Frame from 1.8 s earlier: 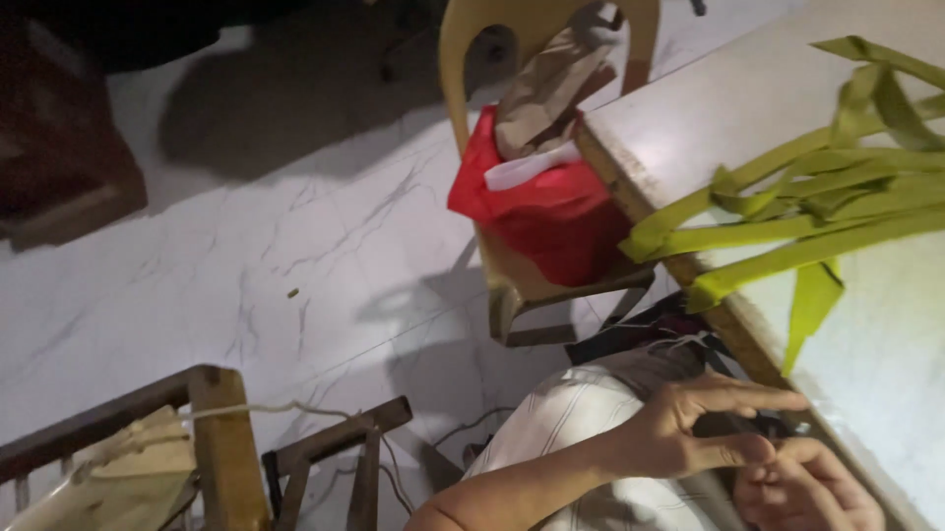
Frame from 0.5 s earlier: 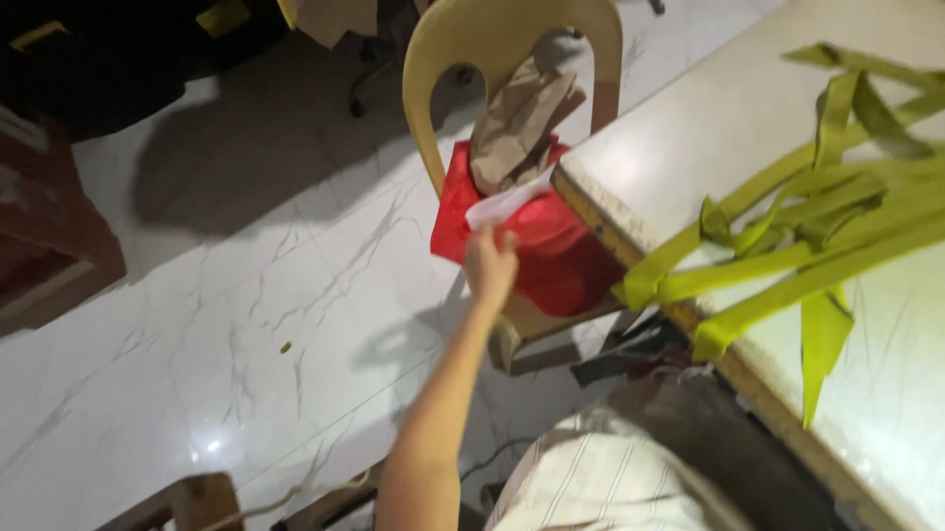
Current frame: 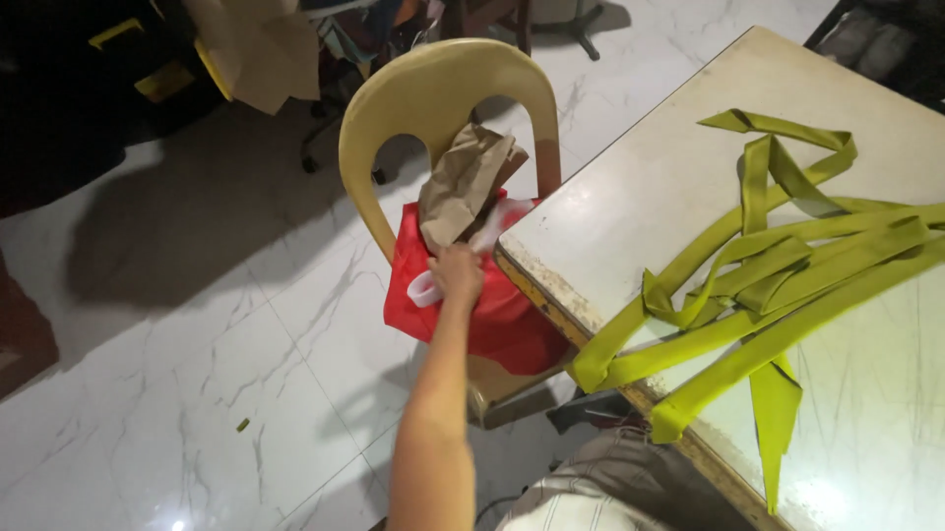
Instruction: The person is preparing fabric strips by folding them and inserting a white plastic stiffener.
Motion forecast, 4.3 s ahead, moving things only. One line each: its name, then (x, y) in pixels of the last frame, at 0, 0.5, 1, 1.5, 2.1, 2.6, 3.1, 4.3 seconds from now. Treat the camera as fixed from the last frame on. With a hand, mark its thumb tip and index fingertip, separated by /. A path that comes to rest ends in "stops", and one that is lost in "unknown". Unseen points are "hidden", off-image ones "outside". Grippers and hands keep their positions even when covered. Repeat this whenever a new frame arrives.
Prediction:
white plastic stiffener strip: (467, 254) outside outside outside outside outside outside outside
left hand: (474, 260)/(471, 256) (520, 465)/(532, 440) outside outside (619, 510)/(609, 425) (612, 510)/(609, 443) (628, 525)/(614, 483) outside/(671, 525)

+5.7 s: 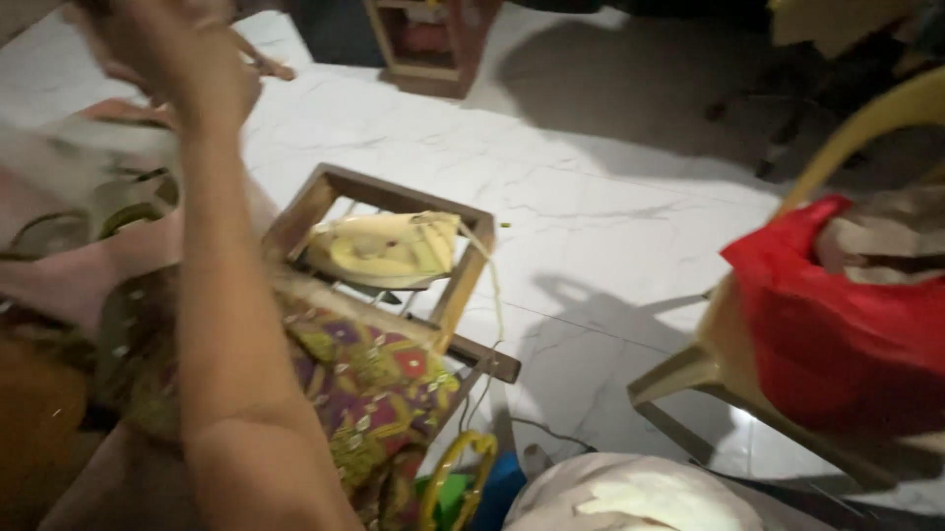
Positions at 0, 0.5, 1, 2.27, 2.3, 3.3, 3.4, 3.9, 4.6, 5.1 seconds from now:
left hand: outside (256, 139)/(257, 125) outside outside outside outside outside outside outside outside

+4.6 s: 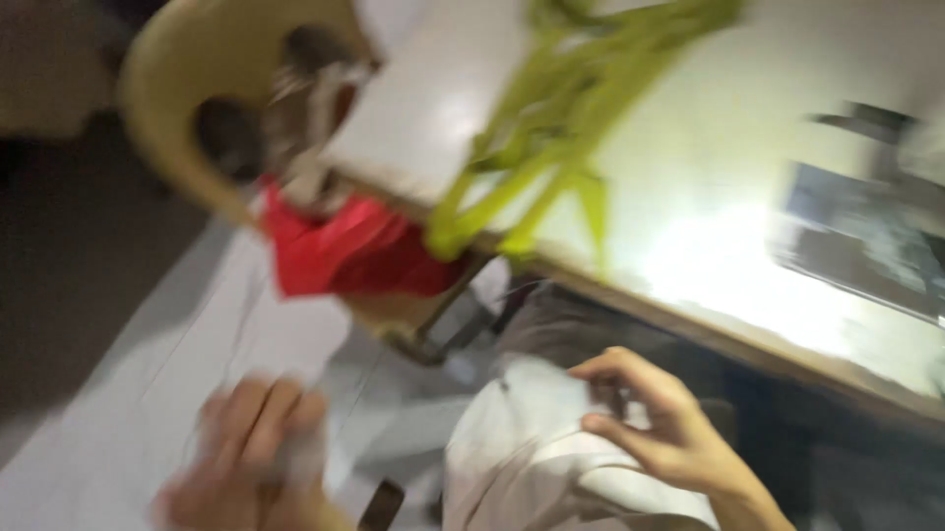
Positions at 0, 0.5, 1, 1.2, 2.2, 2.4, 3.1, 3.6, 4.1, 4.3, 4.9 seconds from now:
white plastic stiffener strip: (539, 391) (581, 362) (594, 315) (629, 322) (603, 358) (596, 347) (567, 329) (575, 344) (567, 337) stops
small metal safety pin: hidden hidden hidden hidden (621, 328) (626, 313) (646, 355) (636, 368) (598, 357) (580, 368) (586, 356)
left hand: (195, 485)/(226, 459) (566, 396)/(591, 350) (576, 339)/(600, 317) (573, 341)/(598, 330) (615, 381)/(600, 363) (601, 350)/(587, 357) (578, 337)/(574, 331) (572, 350)/(572, 332) (566, 350)/(564, 335) (551, 338)/(555, 324) (559, 345)/(560, 332)
right hand: (586, 423)/(576, 378) (802, 251)/(801, 234) (789, 268)/(791, 259) (693, 317)/(676, 306) (608, 379)/(613, 359) (612, 369)/(613, 336) (607, 371)/(613, 370) (600, 376)/(612, 374) (576, 372)/(587, 373) (578, 375)/(583, 376) (574, 383)/(576, 380)

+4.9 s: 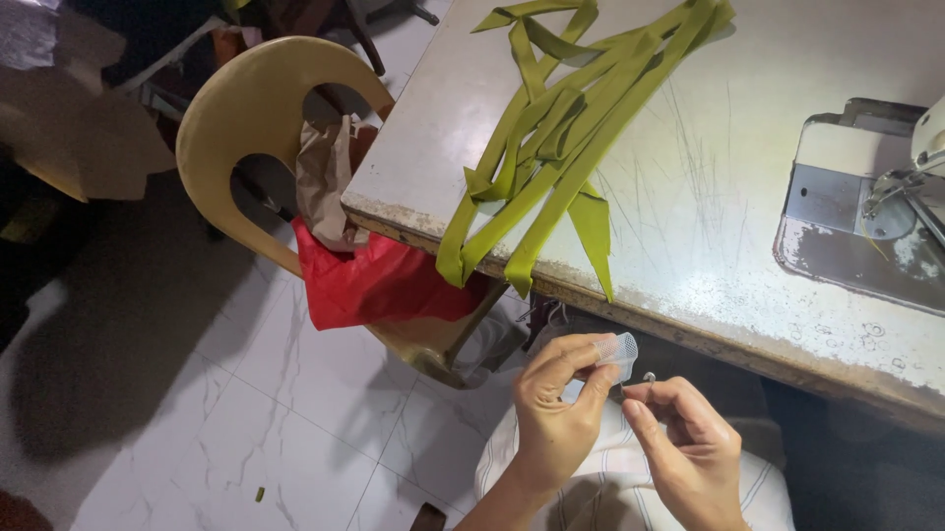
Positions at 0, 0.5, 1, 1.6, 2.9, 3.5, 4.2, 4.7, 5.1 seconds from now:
white plastic stiffener strip: (617, 355) (640, 363) (630, 358) (627, 358) (637, 376) (638, 369) (634, 364) (641, 365) (658, 395)
small metal safety pin: (644, 379) (645, 378) (658, 385) (657, 399) (663, 400) (663, 380) (644, 370) (643, 371) (675, 374)
left hand: (613, 364)/(613, 351) (624, 368)/(637, 360) (624, 372)/(625, 359) (628, 374)/(625, 352) (643, 394)/(627, 374) (642, 389)/(629, 365) (646, 384)/(633, 369) (646, 382)/(633, 359) (656, 408)/(651, 402)
right hand: (630, 405)/(632, 403) (632, 404)/(631, 401) (635, 393)/(646, 393) (639, 393)/(649, 402) (643, 404)/(665, 405) (660, 393)/(675, 382) (676, 404)/(649, 380) (659, 391)/(660, 389) (691, 429)/(647, 387)

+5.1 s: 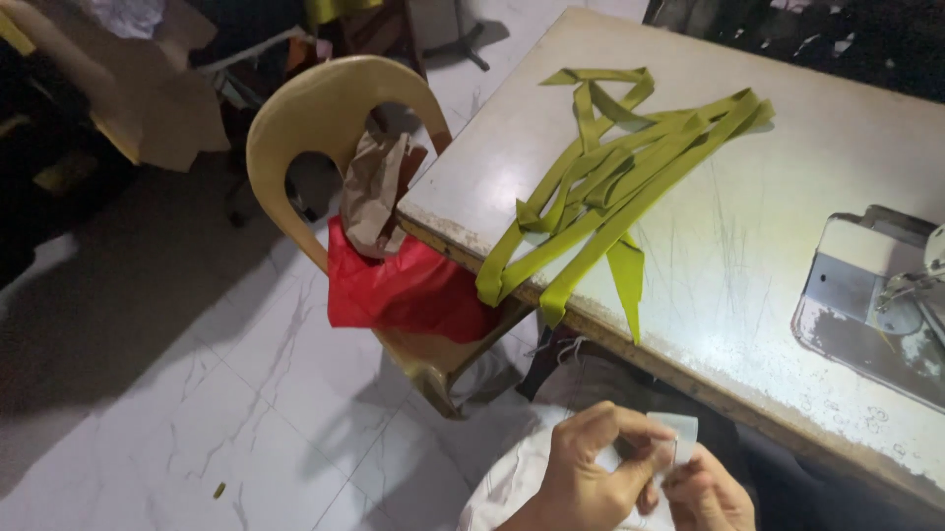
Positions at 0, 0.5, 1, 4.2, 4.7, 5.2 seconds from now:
white plastic stiffener strip: (672, 440) (713, 445) (765, 442) hidden hidden hidden
long green fabric strip: (638, 204) (655, 182) (686, 173) (735, 224) hidden hidden
green fabric strip with pointed ends: (605, 180) (605, 180) (605, 180) (605, 180) (658, 173) (714, 112)
small metal safety pin: (687, 425) (722, 439) (779, 434) hidden hidden hidden
left hand: (676, 446)/(672, 439) (570, 313)/(574, 308) (673, 271)/(671, 281) (689, 38)/outside (669, 134)/(670, 132) outside
right hand: (697, 479)/(655, 436) (706, 467)/(680, 467) (766, 469)/(731, 469) unknown

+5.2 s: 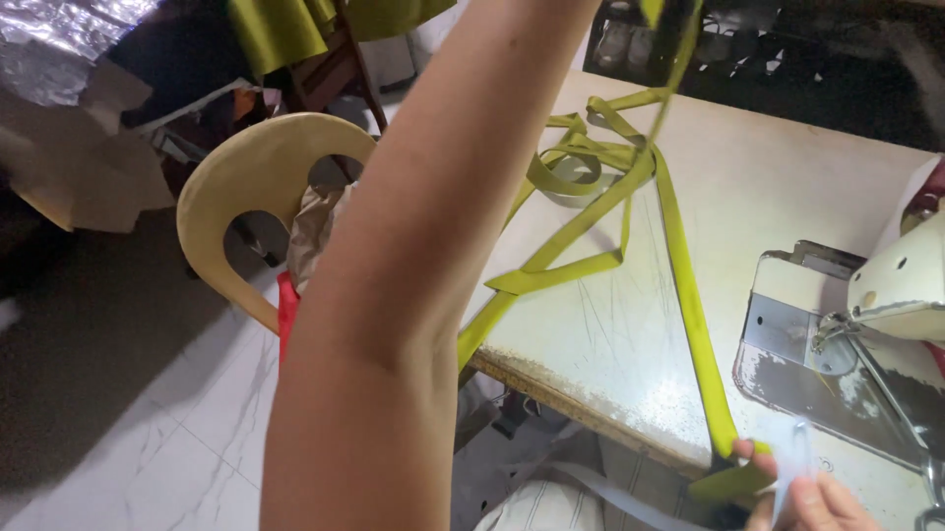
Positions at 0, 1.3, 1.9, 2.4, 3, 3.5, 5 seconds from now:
green fabric strip with pointed ends: (638, 184) (656, 329) (644, 357) (640, 357) (640, 358) (640, 361) (643, 374)
left hand: (708, 25)/(701, 31) (694, 453)/(687, 395) (708, 512)/(716, 484) outside/(714, 495) outside outside outside

